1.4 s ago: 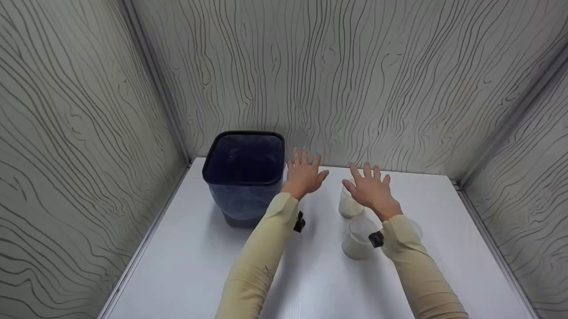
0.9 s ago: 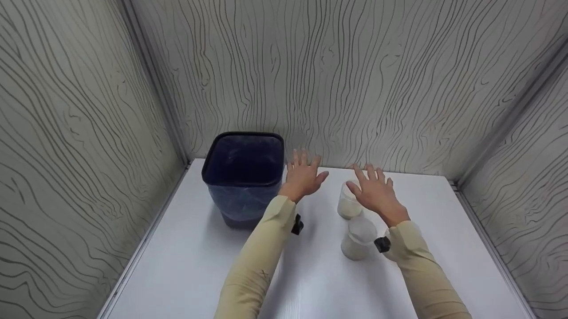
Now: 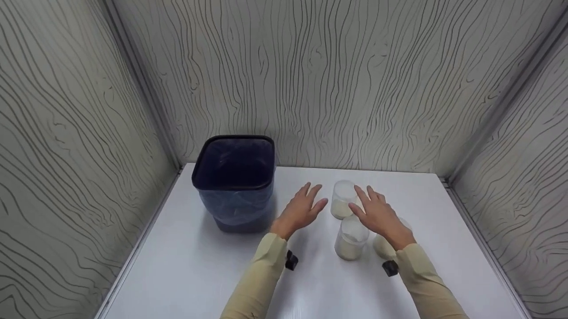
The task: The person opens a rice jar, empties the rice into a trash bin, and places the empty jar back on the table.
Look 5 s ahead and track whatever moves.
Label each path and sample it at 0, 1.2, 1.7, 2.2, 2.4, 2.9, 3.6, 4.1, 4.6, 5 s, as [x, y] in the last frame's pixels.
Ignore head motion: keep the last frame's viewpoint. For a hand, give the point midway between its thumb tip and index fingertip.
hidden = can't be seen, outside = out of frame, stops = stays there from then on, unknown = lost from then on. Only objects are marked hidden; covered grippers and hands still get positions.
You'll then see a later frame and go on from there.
clear plastic rice jar: [351, 239] [351, 239] [351, 239] [351, 239] [347, 239] [347, 231] [344, 223] stops
round translucent jar lid: [354, 229] [354, 229] [354, 229] [356, 227] [354, 227] [353, 220] [350, 211] stops
left hand: [330, 200] [336, 235] [339, 240] [345, 243] [351, 244] [352, 236] [356, 229] stops
right hand: [360, 203] [348, 232] [350, 233] [353, 232] [353, 230] [353, 222] [346, 215] [350, 205] [347, 209] [347, 212]

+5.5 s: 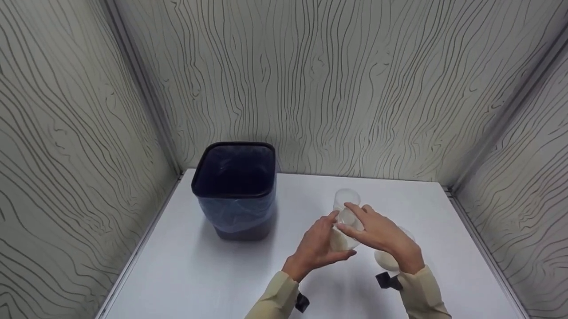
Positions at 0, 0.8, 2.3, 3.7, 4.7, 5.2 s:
clear plastic rice jar: [344, 230] [345, 232] [345, 236] [343, 233] [329, 215] [328, 207]
left hand: [354, 239] [352, 240] [353, 243] [353, 238] [339, 224] [336, 216]
right hand: [349, 223] [352, 221] [352, 232] [345, 221] [354, 212] [358, 218]

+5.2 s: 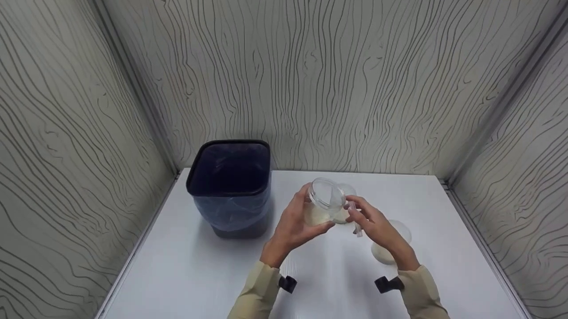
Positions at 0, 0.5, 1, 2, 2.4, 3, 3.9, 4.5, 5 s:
clear plastic rice jar: [323, 203] [316, 192] [307, 174] [272, 167] [256, 164] [237, 161] [216, 156] [211, 160] [203, 163]
round translucent jar lid: [356, 219] [350, 234] [349, 241] hidden hidden hidden hidden hidden hidden
left hand: [331, 212] [323, 200] [315, 182] [280, 174] [264, 171] [244, 168] [225, 165] [220, 167] [213, 170]
right hand: [353, 212] [347, 228] [344, 236] [341, 258] [347, 264] [353, 271] [355, 277] stops

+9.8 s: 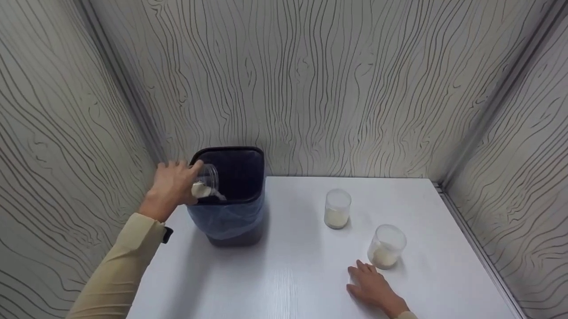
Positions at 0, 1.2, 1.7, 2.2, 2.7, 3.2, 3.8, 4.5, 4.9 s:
clear plastic rice jar: [194, 181] [190, 183] [193, 180] [193, 177] [192, 178] [196, 172] [195, 173] [194, 174] [210, 168]
left hand: [207, 189] [203, 192] [207, 186] [211, 179] [213, 180] [216, 176] [216, 174] [214, 175] [227, 176]

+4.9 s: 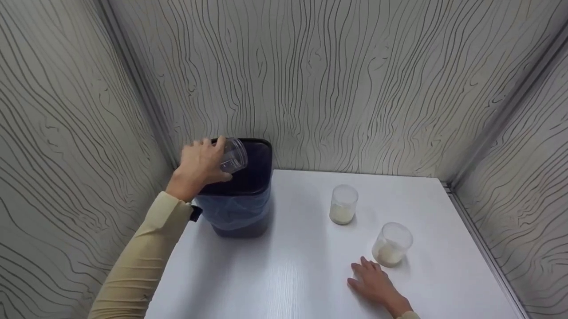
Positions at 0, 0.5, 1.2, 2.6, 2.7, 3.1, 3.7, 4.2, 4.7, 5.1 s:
clear plastic rice jar: [218, 159] [235, 172] [248, 181] [252, 221] [254, 224] [255, 237] [250, 250] [248, 258] stops
left hand: [235, 167] [250, 176] [256, 184] [260, 226] [260, 229] [261, 242] [255, 254] [253, 263] stops
right hand: [357, 280] [357, 276] [361, 263] [392, 236] stops

